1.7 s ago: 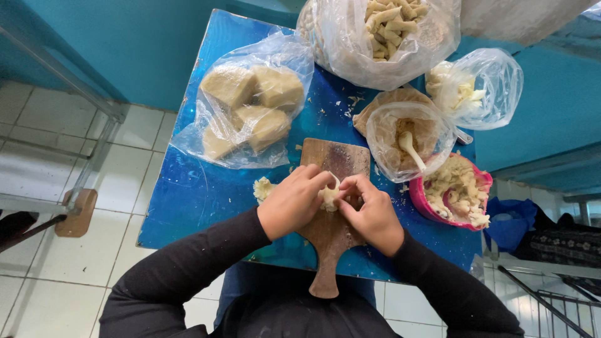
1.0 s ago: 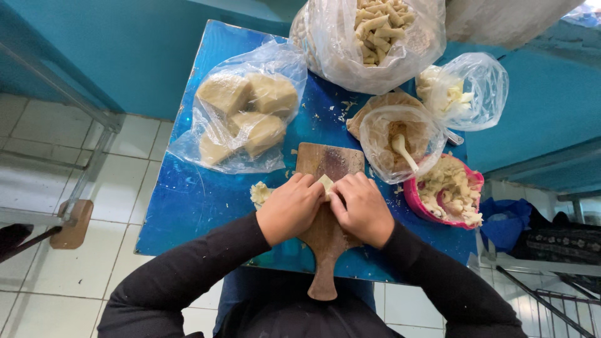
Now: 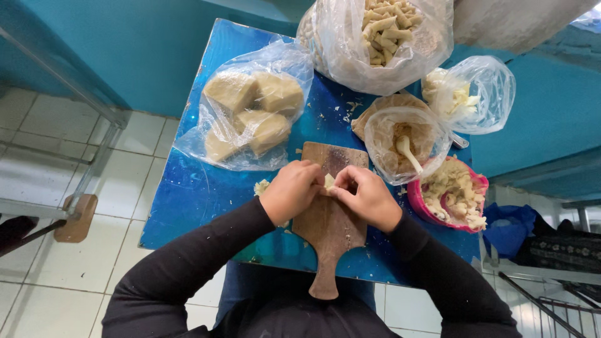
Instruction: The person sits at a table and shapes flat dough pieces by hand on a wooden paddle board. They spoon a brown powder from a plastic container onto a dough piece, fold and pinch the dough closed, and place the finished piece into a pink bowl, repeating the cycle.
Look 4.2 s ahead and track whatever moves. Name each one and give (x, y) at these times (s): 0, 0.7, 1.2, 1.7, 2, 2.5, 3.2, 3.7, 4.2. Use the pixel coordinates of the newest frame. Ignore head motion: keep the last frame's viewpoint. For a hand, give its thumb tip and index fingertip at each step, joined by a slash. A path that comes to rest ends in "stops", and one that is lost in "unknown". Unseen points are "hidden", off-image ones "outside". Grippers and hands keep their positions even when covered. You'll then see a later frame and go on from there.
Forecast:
small dough wrapper with filling: (329, 184) (328, 183) (327, 177) (336, 162) (462, 79) hidden hidden hidden hidden
small dough wrapper with filling: (262, 188) (262, 188) (262, 188) (262, 188) (278, 202) (282, 208) (329, 203) (316, 205) (327, 214)
left hand: (319, 187)/(320, 184) (313, 192)/(321, 185) (310, 182)/(319, 176) (276, 198)/(280, 179) (265, 186)/(273, 175) (278, 192)/(277, 187) (318, 190)/(319, 186) (305, 194)/(300, 190) (324, 206)/(324, 197)
right hand: (335, 191)/(340, 188) (339, 186)/(336, 182) (342, 186)/(330, 175) (339, 162)/(338, 154) (471, 88)/(526, 69) (297, 201)/(293, 178) (341, 189)/(338, 165) (330, 219)/(331, 210) (336, 209)/(333, 199)

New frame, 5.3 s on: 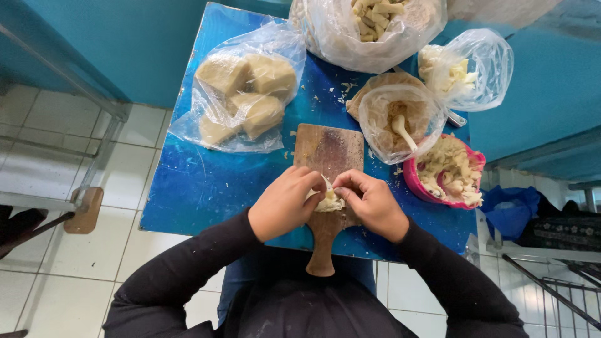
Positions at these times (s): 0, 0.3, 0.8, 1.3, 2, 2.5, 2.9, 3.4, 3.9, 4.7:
left hand: (318, 197)/(320, 190) (320, 198)/(319, 188) (318, 198)/(313, 195) (314, 221)/(321, 210) (318, 206)/(320, 199) (307, 213)/(313, 192) (304, 200)/(308, 185) (303, 214)/(313, 199) (316, 202)/(310, 201) (313, 200)/(306, 195)
right hand: (337, 191)/(335, 188) (334, 193)/(332, 186) (342, 193)/(338, 179) (421, 205)/(433, 185) (441, 216)/(449, 196) (445, 213)/(449, 198) (448, 212)/(458, 202) (363, 202)/(336, 177) (351, 194)/(327, 175) (412, 151)/(398, 139)

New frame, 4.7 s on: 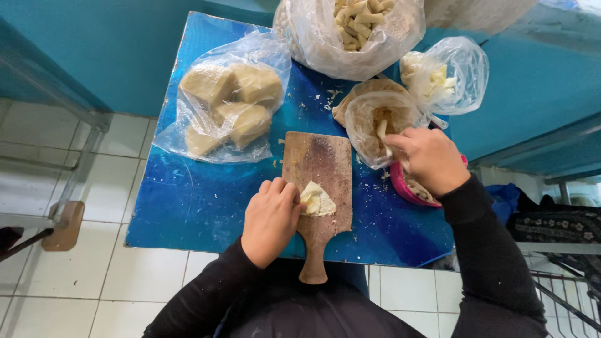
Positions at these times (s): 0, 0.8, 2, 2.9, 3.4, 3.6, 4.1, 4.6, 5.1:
white plastic spoon: (384, 137) (392, 124) (326, 204) (390, 143) stops
left hand: (303, 206)/(296, 201) (303, 206)/(300, 198) (303, 208)/(301, 176) (306, 208)/(307, 175) (309, 211)/(314, 186) (308, 212)/(314, 199) (307, 226)/(309, 213) (308, 207)/(306, 202) (304, 221)/(309, 212)
right hand: (398, 154)/(384, 143) (412, 113)/(406, 114) (358, 222)/(346, 215) (335, 211)/(340, 203) (331, 206)/(331, 197) (324, 209)/(326, 197) (329, 220)/(322, 211) (320, 209)/(326, 206) (324, 216)/(319, 208)

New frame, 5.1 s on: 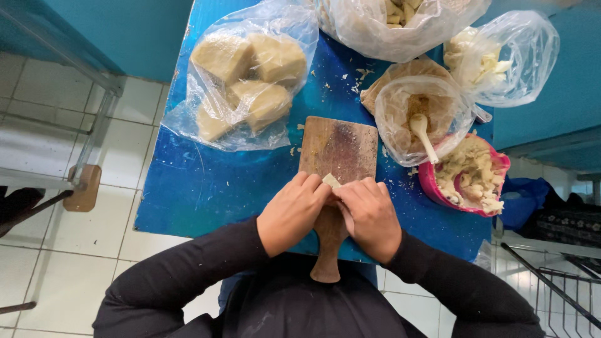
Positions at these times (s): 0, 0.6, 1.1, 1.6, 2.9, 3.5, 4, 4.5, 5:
small dough wrapper with filling: (331, 184) (331, 180) (332, 178) (328, 168) hidden hidden hidden hidden hidden
thin stack of triangular dough wrappers: (213, 124) (213, 124) (213, 124) (213, 124) (213, 124) (218, 117) (213, 119) (223, 183) (223, 183)
yellowish triangular dough wrapper: hidden hidden hidden hidden hidden hidden hidden (228, 144) (340, 158)
left hand: (318, 207)/(323, 198) (315, 200)/(324, 192) (315, 196)/(322, 187) (313, 178)/(321, 159) (277, 162)/(271, 160) (214, 118)/(214, 115) (209, 104)/(203, 107) (218, 141)/(220, 134) (319, 137)/(331, 129)
right hand: (338, 204)/(334, 195) (338, 200)/(336, 192) (337, 190)/(337, 184) (343, 185)/(333, 169) (304, 240)/(285, 223) (312, 217)/(290, 207) (307, 217)/(292, 208) (312, 216)/(295, 206) (307, 237)/(287, 219)

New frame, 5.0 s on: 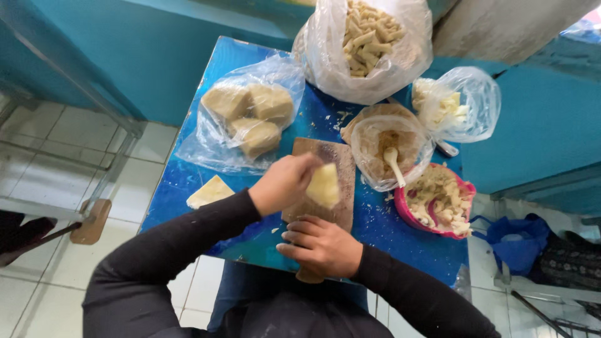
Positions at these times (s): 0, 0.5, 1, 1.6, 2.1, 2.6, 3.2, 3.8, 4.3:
small dough wrapper with filling: hidden hidden hidden (352, 200) (352, 205) (352, 207) (344, 206) (348, 208) (430, 204)
yellowish triangular dough wrapper: (324, 185) (312, 178) stops
right hand: (299, 266)/(279, 246) (302, 249)/(287, 237) (411, 237)/(434, 209) (407, 229)/(415, 205) (384, 218)/(365, 206) (386, 217)/(367, 203) (354, 225)/(367, 202) (359, 220)/(374, 199) (434, 217)/(456, 199)

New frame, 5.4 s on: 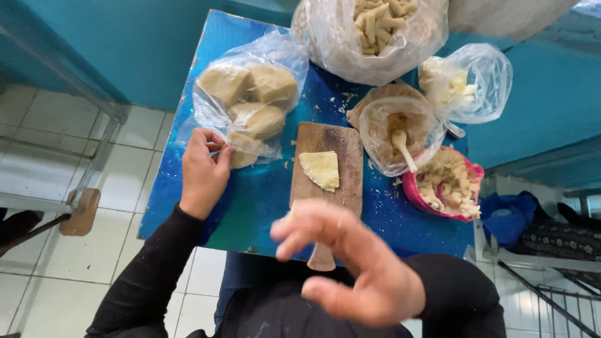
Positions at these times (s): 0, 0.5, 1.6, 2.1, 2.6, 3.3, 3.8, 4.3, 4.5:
yellowish triangular dough wrapper: (320, 169) (320, 169) (337, 174) (347, 176) (334, 186) (326, 216) stops
left hand: (232, 145)/(218, 140) (289, 186)/(290, 179) (332, 167)/(339, 170) (334, 174)/(337, 177) (322, 156)/(326, 159) (329, 158)/(330, 151) (323, 163)/(322, 146) (316, 167)/(317, 148) (315, 169)/(314, 152)
right hand: (315, 273)/(303, 206) (343, 179)/(343, 155) (346, 180)/(366, 137) (346, 186)/(366, 136) (351, 193)/(366, 166) (341, 180)/(370, 133) (346, 166)/(352, 128) (351, 177)/(335, 156) (353, 172)/(339, 155)

